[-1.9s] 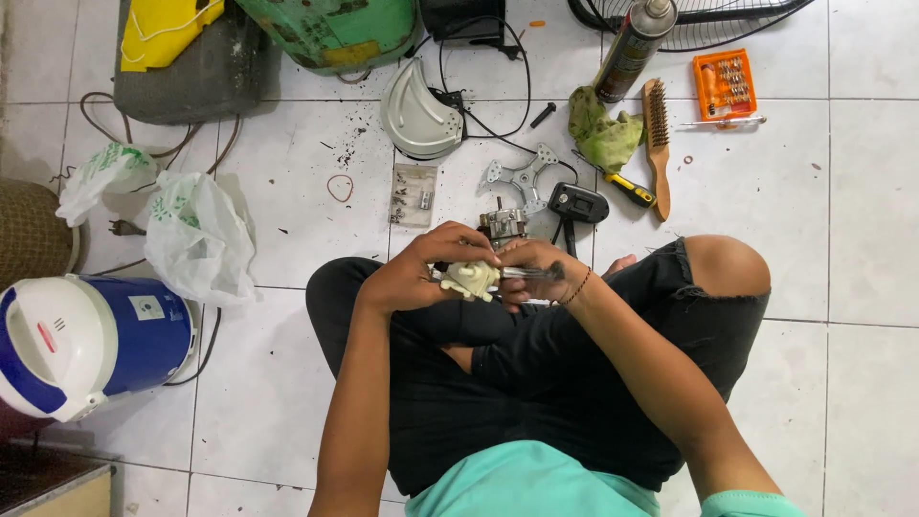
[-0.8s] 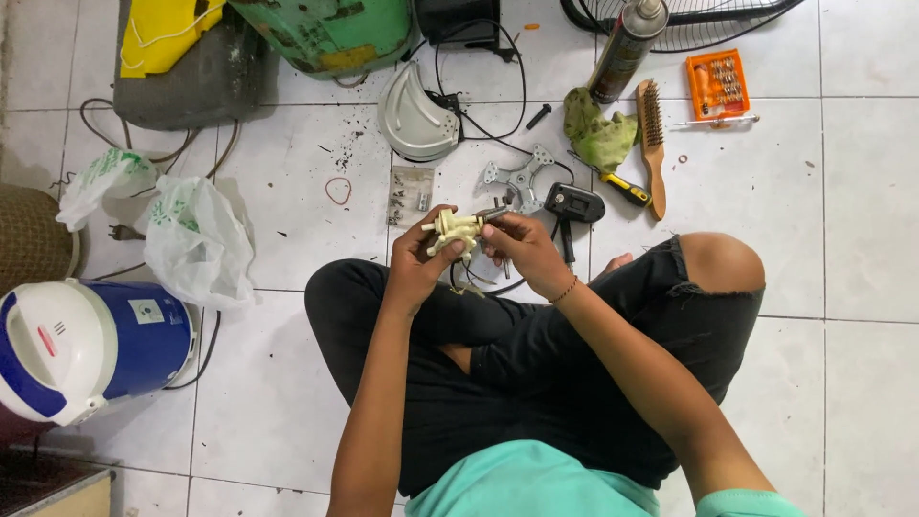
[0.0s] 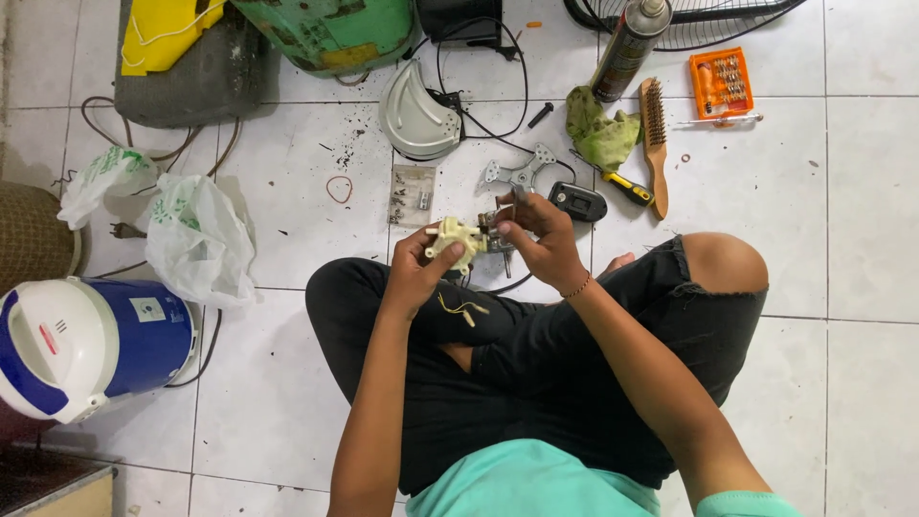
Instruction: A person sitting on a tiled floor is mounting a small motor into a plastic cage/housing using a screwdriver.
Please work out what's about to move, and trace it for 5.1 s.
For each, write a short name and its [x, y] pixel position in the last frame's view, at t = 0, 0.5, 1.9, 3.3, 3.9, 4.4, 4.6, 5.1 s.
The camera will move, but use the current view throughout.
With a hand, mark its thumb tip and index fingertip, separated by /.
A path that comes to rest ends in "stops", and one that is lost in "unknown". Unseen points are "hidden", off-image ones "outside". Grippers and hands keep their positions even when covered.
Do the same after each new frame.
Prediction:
cream plastic gearbox: [455, 243] [451, 242] [435, 239] [443, 244] [425, 248] [435, 256] [438, 256] [440, 249]
yellow and black screwdriver: [620, 182] [620, 182] [620, 182] [620, 182] [609, 166] [548, 214] [505, 262] [509, 265]
left hand: [461, 245]/[456, 225] [455, 247]/[455, 225] [446, 242]/[443, 219] [438, 244]/[441, 228] [414, 239]/[426, 238] [421, 246]/[438, 235] [431, 242]/[434, 247] [431, 236]/[452, 234]
right hand: [498, 224]/[499, 200] [510, 216]/[502, 193] [525, 213]/[479, 240] [529, 181]/[528, 155] [619, 168]/[626, 169] [557, 223]/[567, 202] [526, 273]/[526, 246] [532, 277]/[529, 252]

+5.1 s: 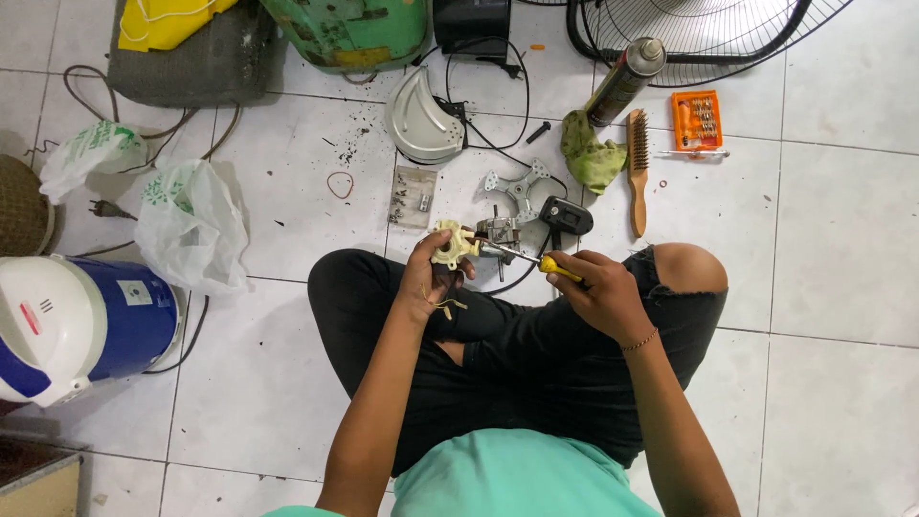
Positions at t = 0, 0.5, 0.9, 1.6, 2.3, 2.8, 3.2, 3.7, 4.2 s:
cream plastic gearbox: [452, 247] [456, 249] [454, 250] [457, 246] [440, 237] [449, 235] [436, 230] [427, 236] [432, 250]
yellow and black screwdriver: [541, 263] [539, 264] [540, 258] [546, 266] [595, 223] [593, 207] [592, 200] [597, 209] [603, 220]
left hand: [446, 234]/[463, 234] [445, 236]/[465, 235] [460, 242]/[464, 248] [477, 246]/[479, 236] [418, 225]/[439, 213] [452, 253]/[444, 209] [419, 237]/[425, 214] [434, 267]/[412, 218] [435, 261]/[425, 234]
right hand: [551, 277]/[548, 254] [549, 278]/[545, 254] [555, 268]/[550, 250] [558, 280]/[555, 259] [598, 237]/[604, 223] [600, 213]/[614, 204] [600, 203]/[610, 200] [584, 188]/[587, 182] [509, 249]/[504, 239]

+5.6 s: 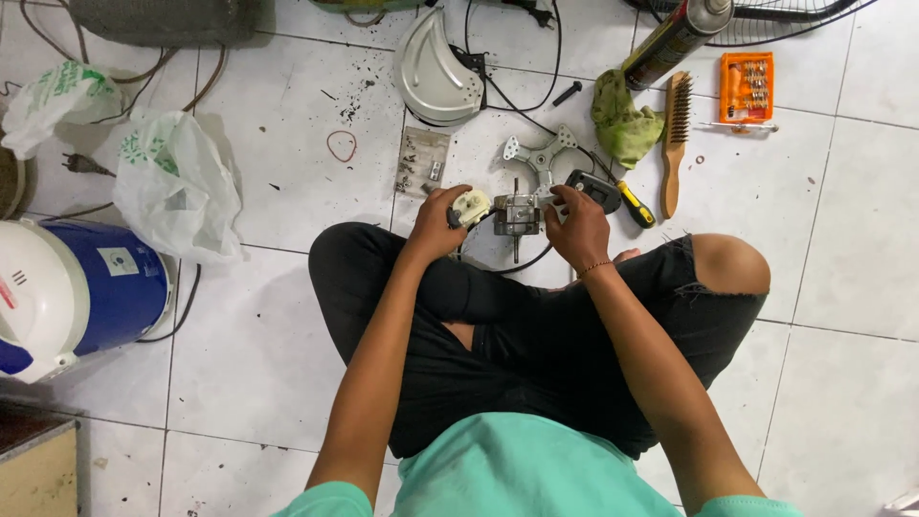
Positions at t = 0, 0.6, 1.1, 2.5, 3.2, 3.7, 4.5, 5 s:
cream plastic gearbox: [468, 208] [529, 205] [618, 126] [649, 107] [633, 123] [627, 119] stops
left hand: [458, 228]/[469, 185] [503, 206]/[547, 173] [496, 234]/[495, 191] [475, 244]/[473, 229] [475, 244]/[475, 229] [474, 237]/[474, 224] stops
right hand: [550, 210]/[552, 191] [529, 221]/[549, 163] [598, 139]/[620, 106] [653, 126]/[669, 89] [639, 143]/[644, 127] [555, 189]/[557, 161] [557, 186]/[559, 167] [545, 194]/[551, 160]

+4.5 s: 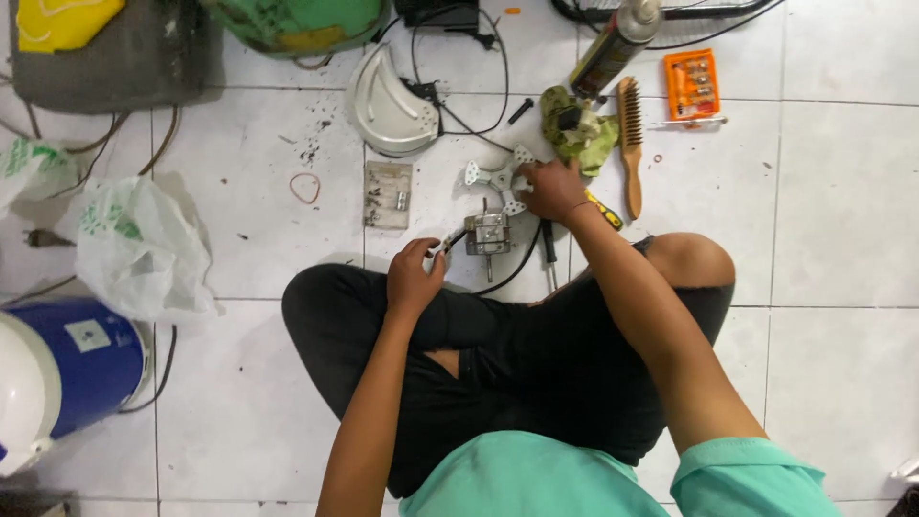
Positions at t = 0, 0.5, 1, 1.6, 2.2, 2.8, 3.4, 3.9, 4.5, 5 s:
right hand: [522, 193]/[521, 175] [511, 203]/[513, 168] [516, 205]/[510, 173] [578, 142]/[583, 130] [509, 238]/[485, 205] [500, 235]/[493, 230] [475, 262]/[482, 206] [479, 249]/[480, 205] stops

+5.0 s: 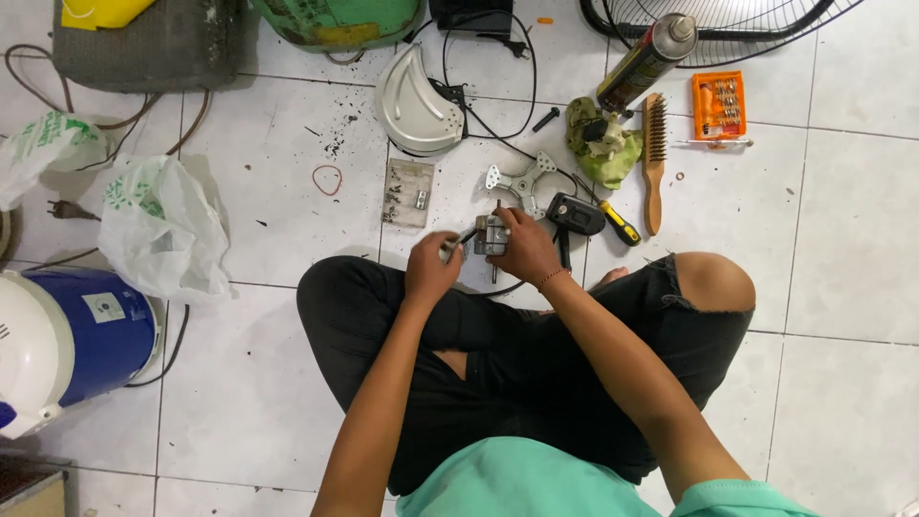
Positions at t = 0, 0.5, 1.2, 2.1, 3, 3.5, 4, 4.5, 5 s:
stack of white fan blades: [418, 108] [417, 104] [412, 105] [485, 146] [491, 138] [483, 135] [488, 148] [475, 151] [323, 168]
three-armed metal blade hub: [521, 184] [521, 184] [521, 184] [521, 184] [524, 169] [525, 161] [491, 163] [466, 166] [323, 163]
left hand: [457, 245]/[457, 238] [395, 135]/[385, 148] [399, 128]/[391, 140] [464, 171]/[461, 171] [466, 170]/[469, 167] [457, 169]/[459, 167] [461, 180]/[455, 170] [480, 175]/[453, 167] [330, 185]/[299, 175]
right hand: [494, 258]/[496, 212] [492, 257]/[492, 210] [491, 257]/[490, 212] [531, 210]/[535, 215] [507, 196]/[508, 183] [522, 191]/[520, 189] [517, 190]/[513, 192] [503, 200]/[500, 184] [507, 198]/[506, 184]

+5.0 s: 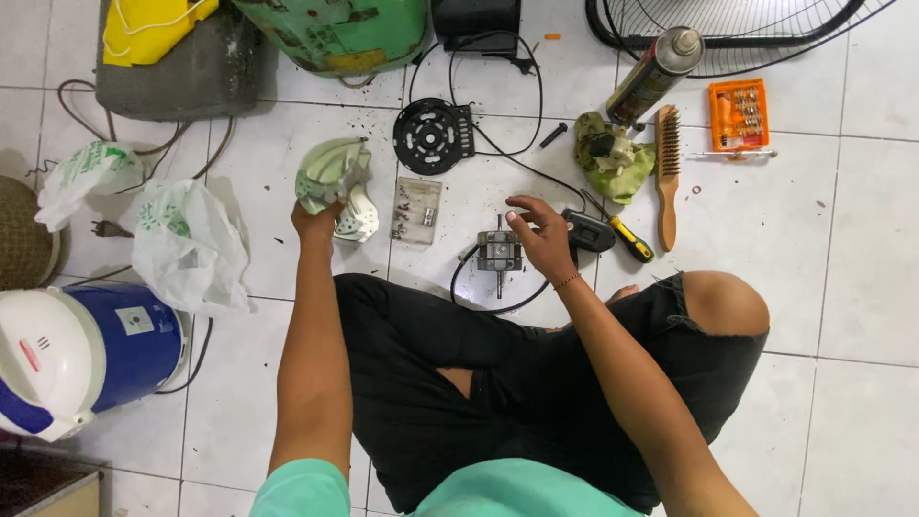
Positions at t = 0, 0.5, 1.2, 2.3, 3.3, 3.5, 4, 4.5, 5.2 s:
stack of white fan blades: [336, 184] [361, 192] stops
three-armed metal blade hub: [336, 180] [355, 189] [359, 190] [358, 198] stops
round black plastic motor housing: [431, 136] [431, 136] [431, 136] [430, 127] [448, 169] [498, 201] [563, 203] [526, 229] [522, 232]
left hand: [343, 200]/[315, 191] [366, 202]/[345, 200] [358, 193]/[317, 189] [440, 178]/[415, 154] [424, 149]/[421, 133] [471, 177]/[473, 161] [432, 210]/[434, 193] [513, 252]/[508, 233] [503, 247]/[500, 234]
right hand: [508, 212]/[508, 199] [510, 211]/[511, 199] [505, 217]/[509, 207] [500, 217]/[504, 210] [529, 196]/[571, 163] [518, 205]/[524, 187] [574, 208]/[585, 193] [558, 238]/[565, 219] [572, 236]/[599, 181]

